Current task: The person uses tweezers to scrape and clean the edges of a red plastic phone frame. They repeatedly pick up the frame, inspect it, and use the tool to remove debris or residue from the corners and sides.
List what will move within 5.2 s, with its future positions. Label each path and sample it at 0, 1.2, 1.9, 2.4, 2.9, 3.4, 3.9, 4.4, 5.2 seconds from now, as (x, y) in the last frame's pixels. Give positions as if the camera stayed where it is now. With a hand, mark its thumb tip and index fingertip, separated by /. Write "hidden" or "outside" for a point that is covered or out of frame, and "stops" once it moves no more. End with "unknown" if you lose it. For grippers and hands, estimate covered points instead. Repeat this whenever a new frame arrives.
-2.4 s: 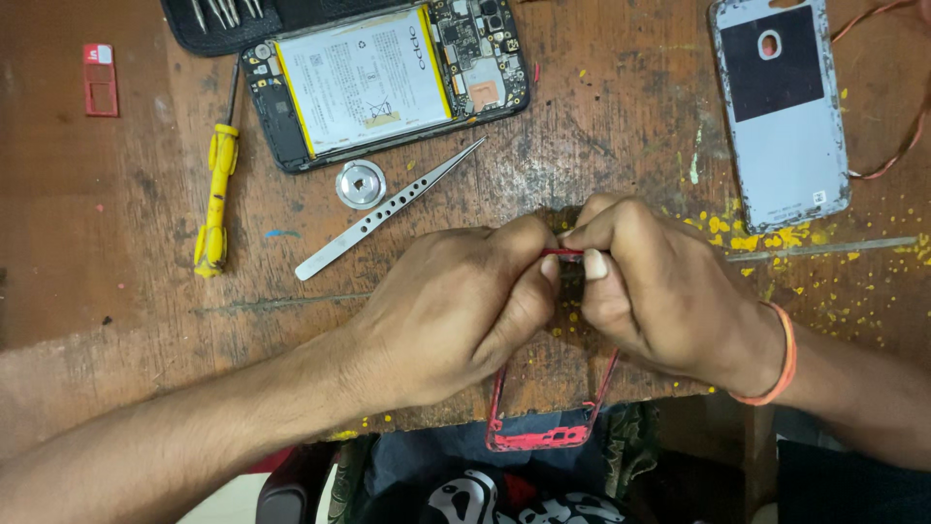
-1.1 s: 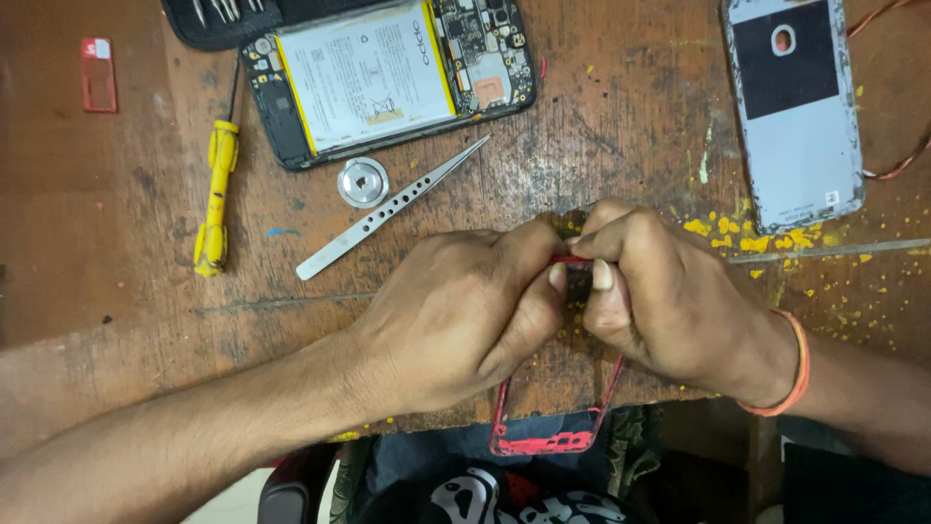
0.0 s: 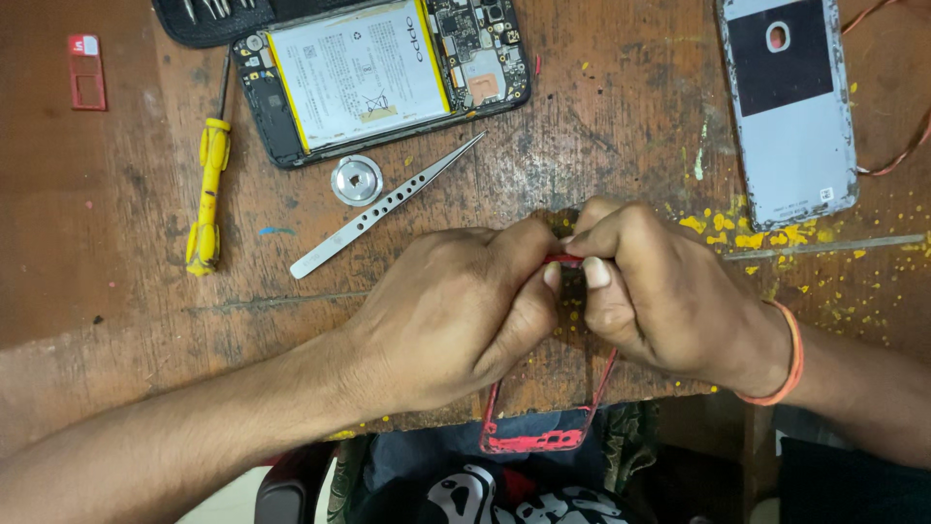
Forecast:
red plastic phone frame: (550, 357) (541, 357) (554, 358) (537, 327) (503, 305) (532, 325) stops
perforated metal tweezers: (384, 207) (384, 207) (384, 207) (399, 210) (414, 214) (526, 260) (536, 265) (513, 298) (482, 284)
left hand: (556, 281)/(536, 275) (550, 274)/(529, 280) (553, 283)/(549, 252) (507, 201)/(472, 167) (439, 215)/(419, 193) (552, 285)/(537, 255) (556, 299)/(547, 263) (565, 312)/(618, 239) (573, 297)/(554, 272)
right hand: (577, 282)/(593, 254) (569, 284)/(588, 258) (595, 255)/(586, 255) (581, 233)/(599, 245) (582, 232)/(604, 192) (622, 248)/(610, 203) (636, 231)/(620, 205) (666, 176)/(634, 170) (648, 360)/(586, 216)

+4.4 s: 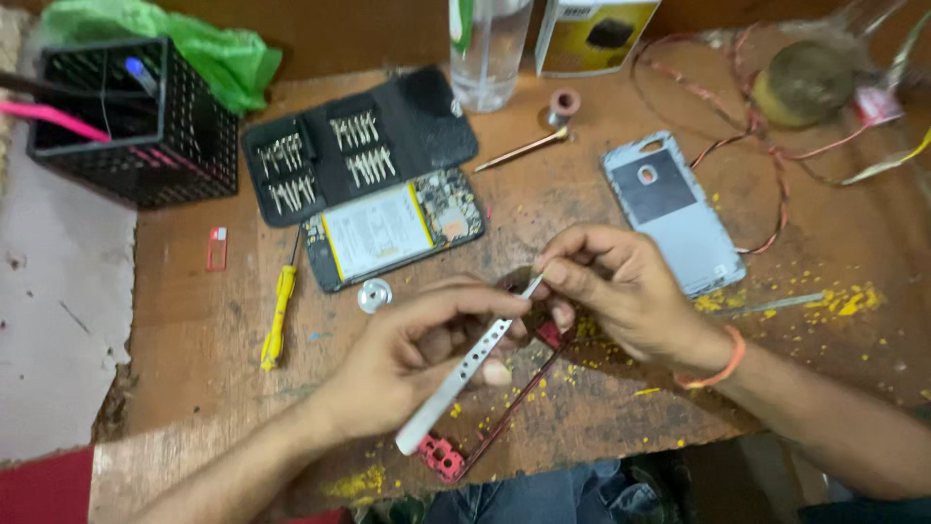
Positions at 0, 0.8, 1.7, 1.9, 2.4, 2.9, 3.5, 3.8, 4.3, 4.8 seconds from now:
red plastic phone frame: (492, 384) (492, 384) (457, 340) stops
perforated metal tweezers: (471, 364) (453, 360) (468, 359) (465, 360) (473, 346) (475, 340) (471, 349) stops
left hand: (490, 356)/(514, 306) (512, 358)/(498, 343) (523, 344)/(505, 332) (522, 340)/(507, 316) (519, 340)/(503, 316) (534, 325)/(515, 308) (516, 327)/(499, 316) (518, 336)/(503, 321) (516, 332)/(497, 317) (517, 332)/(498, 315)
right hand: (556, 271)/(543, 272) (587, 408)/(509, 301) (545, 389)/(496, 253) (548, 389)/(495, 259) (555, 376)/(502, 264) (564, 377)/(510, 256) (564, 371)/(519, 247) (566, 376)/(520, 247) (562, 372)/(518, 248) (568, 374)/(527, 257)

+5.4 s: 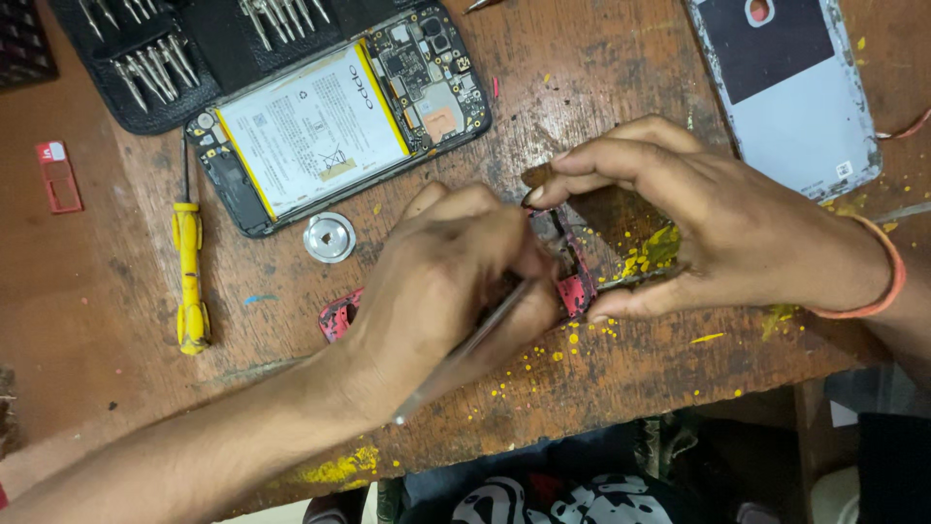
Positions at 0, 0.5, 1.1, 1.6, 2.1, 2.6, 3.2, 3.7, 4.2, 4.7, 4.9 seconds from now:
perforated metal tweezers: (487, 325) (485, 319) (480, 318) (485, 324) (479, 325) (477, 323) (475, 312) (481, 316) (480, 315) (478, 304) (478, 317)
left hand: (545, 287)/(524, 277) (544, 289)/(519, 273) (548, 284)/(521, 271) (536, 283)/(512, 278) (545, 291)/(521, 276) (543, 287)/(519, 279) (538, 275)/(511, 256) (538, 276)/(516, 258) (538, 274)/(517, 253) (539, 272)/(520, 257) (544, 280)/(520, 265)

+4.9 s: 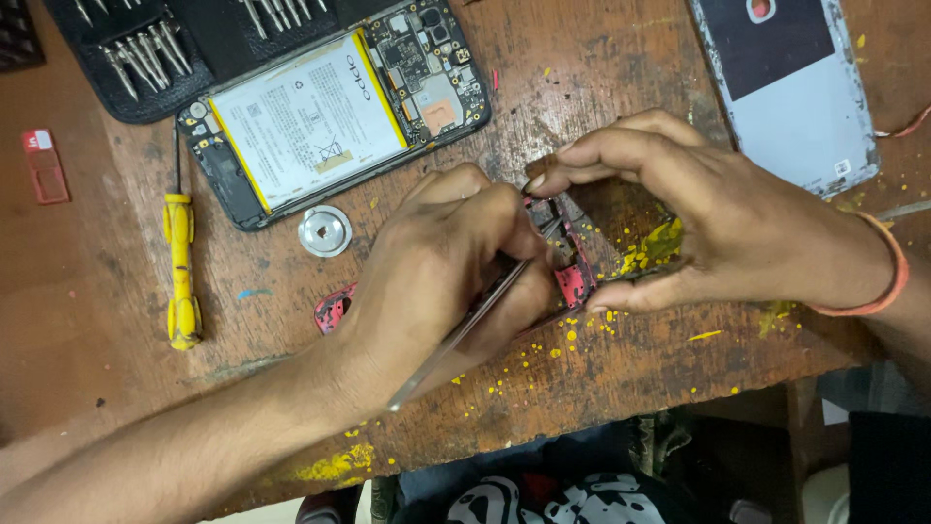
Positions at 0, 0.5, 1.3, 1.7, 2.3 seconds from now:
perforated metal tweezers: (479, 313) (481, 314) (482, 315) (486, 313) (456, 304)
left hand: (546, 275)/(522, 260) (544, 277)/(515, 255) (543, 278)/(520, 259) (550, 286)/(524, 268) (508, 261)/(486, 247)

